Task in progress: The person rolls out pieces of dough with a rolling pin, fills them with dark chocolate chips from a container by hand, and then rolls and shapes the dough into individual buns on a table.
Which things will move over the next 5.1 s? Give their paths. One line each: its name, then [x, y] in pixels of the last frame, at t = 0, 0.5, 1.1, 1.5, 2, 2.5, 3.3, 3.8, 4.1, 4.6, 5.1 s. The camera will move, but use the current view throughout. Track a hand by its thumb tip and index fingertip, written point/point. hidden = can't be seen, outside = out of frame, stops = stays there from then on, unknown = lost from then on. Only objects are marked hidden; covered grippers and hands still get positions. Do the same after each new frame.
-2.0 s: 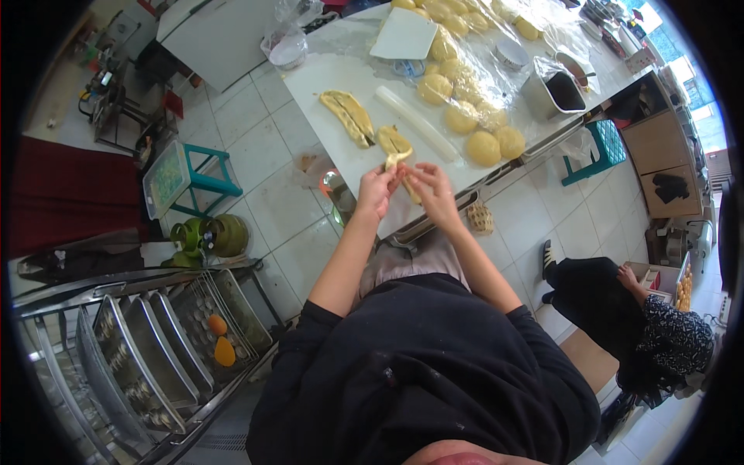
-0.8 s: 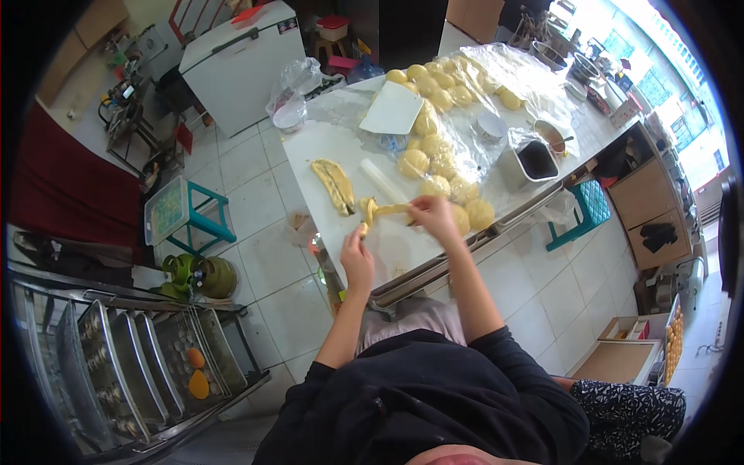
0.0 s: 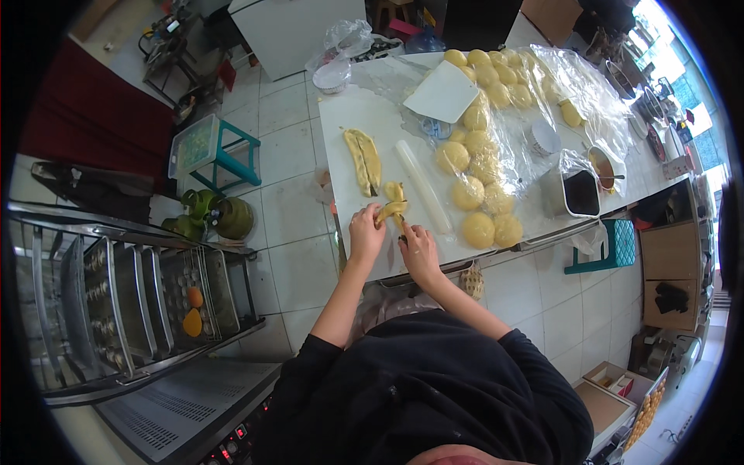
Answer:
left hand: [381, 217]/[376, 201] [397, 233]/[394, 225] [383, 223]/[380, 203] [392, 226]/[392, 203] [386, 224]/[390, 206] [389, 227]/[387, 214] [388, 226]/[389, 215] [389, 228]/[388, 220] [388, 224]/[383, 211] [393, 220]/[389, 202] [391, 224]/[391, 193]
right hand: [400, 245]/[408, 217] [420, 210]/[419, 203] [395, 230]/[394, 209] [396, 231]/[395, 211] [393, 238]/[402, 221] [415, 222]/[416, 218] [400, 240]/[404, 219] [401, 228]/[402, 219] [402, 232]/[401, 224] [401, 229]/[403, 216] [413, 223]/[409, 213]

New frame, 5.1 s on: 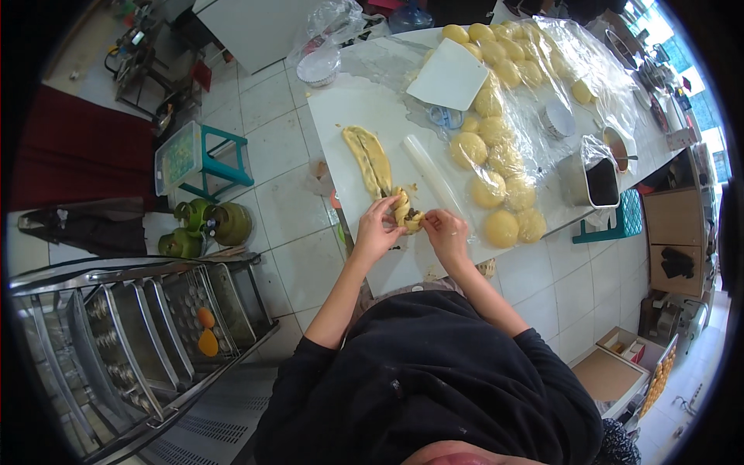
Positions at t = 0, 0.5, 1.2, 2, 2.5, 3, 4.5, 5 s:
chocolate-filled dough piece: [405, 213] [403, 216] [402, 220] [405, 217] [398, 122] [393, 112] stops
chocolate-filled dough piece: [369, 159] [369, 159] [369, 159] [369, 159] [369, 159] [369, 159] [356, 148] [363, 147]
left hand: [405, 227]/[402, 194] [406, 229]/[398, 193] [411, 228]/[403, 203] [404, 231]/[395, 207] [400, 138]/[389, 113] [387, 129]/[374, 101] [330, 157]/[326, 148] [411, 191]/[405, 174]
right hand: [428, 223]/[423, 213] [423, 221]/[411, 204] [421, 210]/[410, 199] [420, 219]/[413, 209] [408, 128]/[408, 120] [408, 124]/[409, 114] [402, 177]/[405, 173] [355, 171]/[358, 164]

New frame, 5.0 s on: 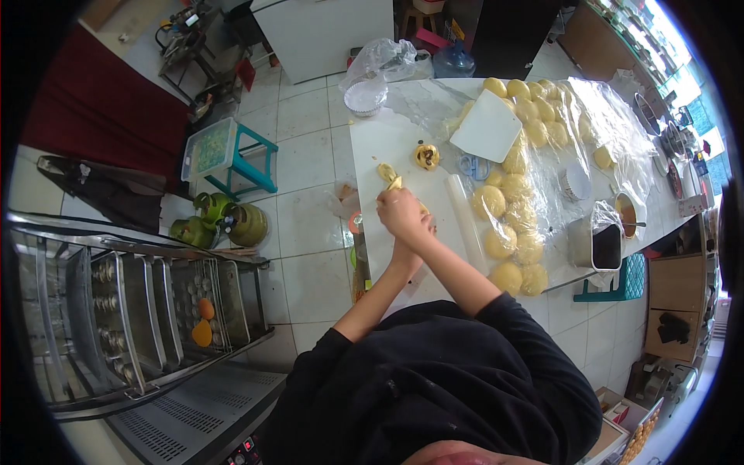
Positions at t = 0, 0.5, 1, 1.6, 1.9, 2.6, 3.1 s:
left hand: [429, 231]/[426, 213] [383, 211]/[372, 194] [380, 211]/[368, 193] [412, 220]/[405, 213] [396, 235]/[393, 226] [383, 219]/[380, 216] [393, 226]/[390, 219]
right hand: [381, 203]/[385, 196] [403, 196]/[395, 186] [410, 212]/[413, 198] [406, 196]/[412, 191] [395, 222]/[394, 213] [420, 204]/[422, 202] [391, 210]/[396, 206]

